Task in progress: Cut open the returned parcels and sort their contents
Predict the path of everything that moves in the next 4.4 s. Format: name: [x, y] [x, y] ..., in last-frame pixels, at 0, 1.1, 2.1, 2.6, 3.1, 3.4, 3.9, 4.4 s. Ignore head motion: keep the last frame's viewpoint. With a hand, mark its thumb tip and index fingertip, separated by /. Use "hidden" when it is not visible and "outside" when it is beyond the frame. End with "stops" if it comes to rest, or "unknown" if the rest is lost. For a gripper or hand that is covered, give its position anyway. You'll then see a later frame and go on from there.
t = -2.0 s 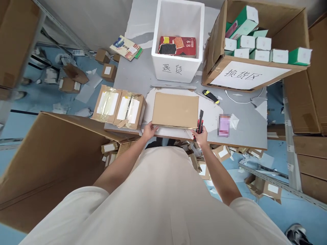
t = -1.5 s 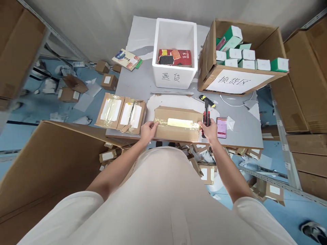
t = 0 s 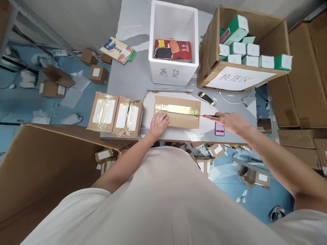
long taped cardboard box: [177, 112] [176, 112] [181, 114] [178, 108] [179, 104] [181, 103] [179, 106] [179, 107]
red and black utility knife: [213, 118] [207, 125] [214, 131] [205, 106] [202, 116] [200, 122] [202, 123] [207, 103]
left hand: [168, 121]/[170, 118] [172, 130]/[169, 105] [170, 113]/[165, 99] [155, 110]/[155, 108] [167, 122]/[162, 120] [172, 102]/[168, 91] [166, 92]/[164, 86] [160, 116]/[154, 109]
right hand: [221, 122]/[205, 117] [207, 128]/[206, 118] [211, 133]/[210, 132] [203, 104]/[204, 103] unknown

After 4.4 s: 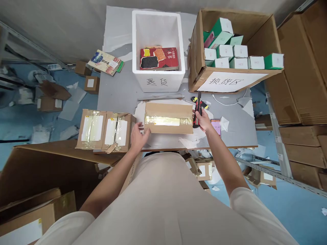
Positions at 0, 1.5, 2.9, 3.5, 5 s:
red and black utility knife: [197, 112] [204, 138] [194, 140] stops
left hand: [149, 129]/[143, 122] [169, 134]/[158, 112] [165, 143]/[162, 129] [166, 145]/[162, 129] [155, 113]/[149, 94]
right hand: [195, 112]/[196, 111] [204, 141]/[201, 130] [178, 119]/[178, 105] [177, 114]/[178, 104] [180, 134]/[180, 124]

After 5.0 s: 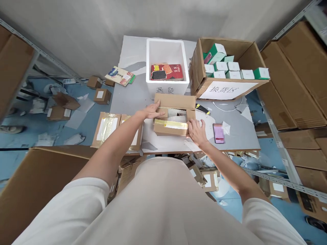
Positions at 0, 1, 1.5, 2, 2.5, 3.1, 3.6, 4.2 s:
green and white picture book: hidden hidden [171, 123] [171, 123] [171, 123] [172, 123] [172, 122] [179, 106]
white wrapping sheet: [177, 116] [177, 116] [177, 116] [177, 116] [177, 116] [173, 113] [173, 112] [163, 117]
left hand: [165, 115]/[160, 99] [169, 124]/[167, 104] [159, 128]/[163, 103] [156, 133]/[159, 106] stops
right hand: [187, 133]/[187, 124] [184, 127]/[180, 123] [182, 127]/[182, 121] [205, 123]/[203, 116] [187, 123]/[187, 119] [164, 128]/[159, 120] [162, 125]/[158, 123] [195, 101]/[192, 100]

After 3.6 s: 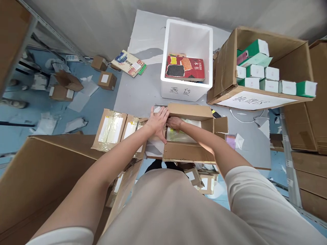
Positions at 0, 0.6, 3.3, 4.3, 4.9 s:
long taped cardboard box: [190, 133] [191, 135] [211, 182] stops
green and white picture book: [184, 131] [207, 129] [296, 154] [252, 168] [217, 137]
white wrapping sheet: [191, 127] [193, 152] [134, 101] [142, 106] [142, 106]
left hand: [167, 141]/[171, 112] [165, 140]/[171, 112] [117, 101]/[117, 93] [212, 182]/[214, 174] [188, 168]/[183, 155]
right hand: [171, 129]/[166, 125] [224, 121]/[219, 118] [310, 173]/[320, 156] [286, 142]/[261, 121] [279, 122]/[259, 115]

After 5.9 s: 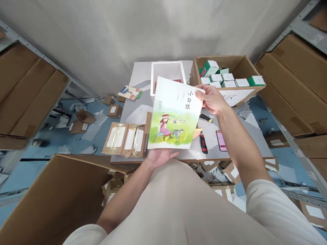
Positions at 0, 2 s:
long taped cardboard box: [149, 125] [176, 126]
green and white picture book: [175, 114] [169, 86]
left hand: [163, 137]/[173, 135] [163, 144]/[159, 136]

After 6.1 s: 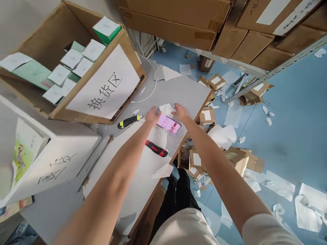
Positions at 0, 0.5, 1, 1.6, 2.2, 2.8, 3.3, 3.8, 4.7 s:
small white paper scrap: [168, 110] [193, 118] hidden hidden hidden hidden hidden hidden hidden
small taped parcel with white labels: hidden outside outside outside [94, 238] [128, 192] [131, 178] [133, 176] [136, 174]
left hand: [160, 116]/[155, 109] [180, 112]/[178, 108] [173, 166]/[171, 160] [147, 183]/[146, 175] outside outside/[95, 235] [112, 226]/[100, 217] [115, 225]/[112, 214] [127, 223]/[116, 212]
right hand: [171, 113]/[173, 105] [199, 123]/[199, 124] unknown

